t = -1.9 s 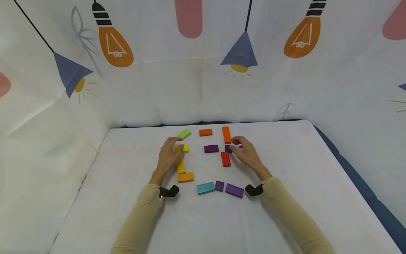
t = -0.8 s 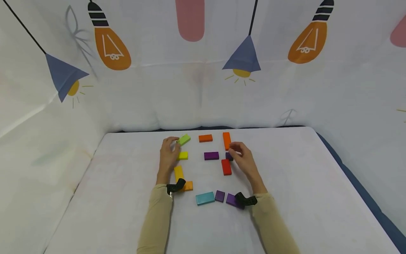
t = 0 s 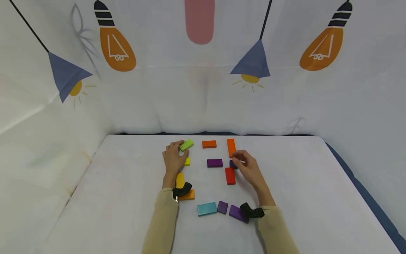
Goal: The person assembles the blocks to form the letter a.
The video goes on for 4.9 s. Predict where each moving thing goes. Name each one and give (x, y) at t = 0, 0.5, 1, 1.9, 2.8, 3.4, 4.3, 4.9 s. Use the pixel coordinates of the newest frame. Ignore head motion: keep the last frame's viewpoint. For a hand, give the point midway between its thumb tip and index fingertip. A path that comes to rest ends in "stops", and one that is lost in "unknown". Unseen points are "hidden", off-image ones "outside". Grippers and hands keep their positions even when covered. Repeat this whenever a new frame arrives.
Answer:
lime green block: (187, 145) (188, 145) (188, 145) (189, 145) (190, 146) (192, 148) stops
right hand: (234, 157) (233, 158) (236, 157) (215, 144) (208, 146) stops

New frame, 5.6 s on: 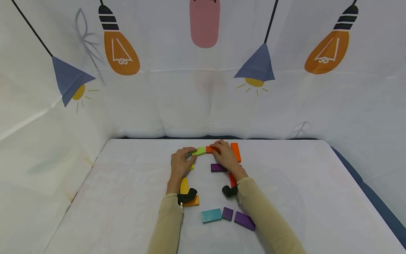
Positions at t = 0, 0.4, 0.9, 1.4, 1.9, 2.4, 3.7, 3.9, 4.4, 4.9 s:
long orange block: (236, 152) (236, 152) (236, 152) (236, 152) (235, 152) (236, 151) (232, 153) (231, 153) (228, 154) (227, 154)
right hand: (212, 149) (212, 149) (220, 144) (240, 148) (239, 150) (238, 153) (234, 155) (233, 155) (231, 157) (230, 157)

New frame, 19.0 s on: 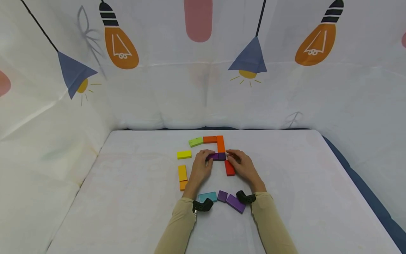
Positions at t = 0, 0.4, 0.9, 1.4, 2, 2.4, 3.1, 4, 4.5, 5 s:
left hand: (215, 157) (214, 157) (210, 153) (202, 146) (186, 149) (186, 152) (188, 153) stops

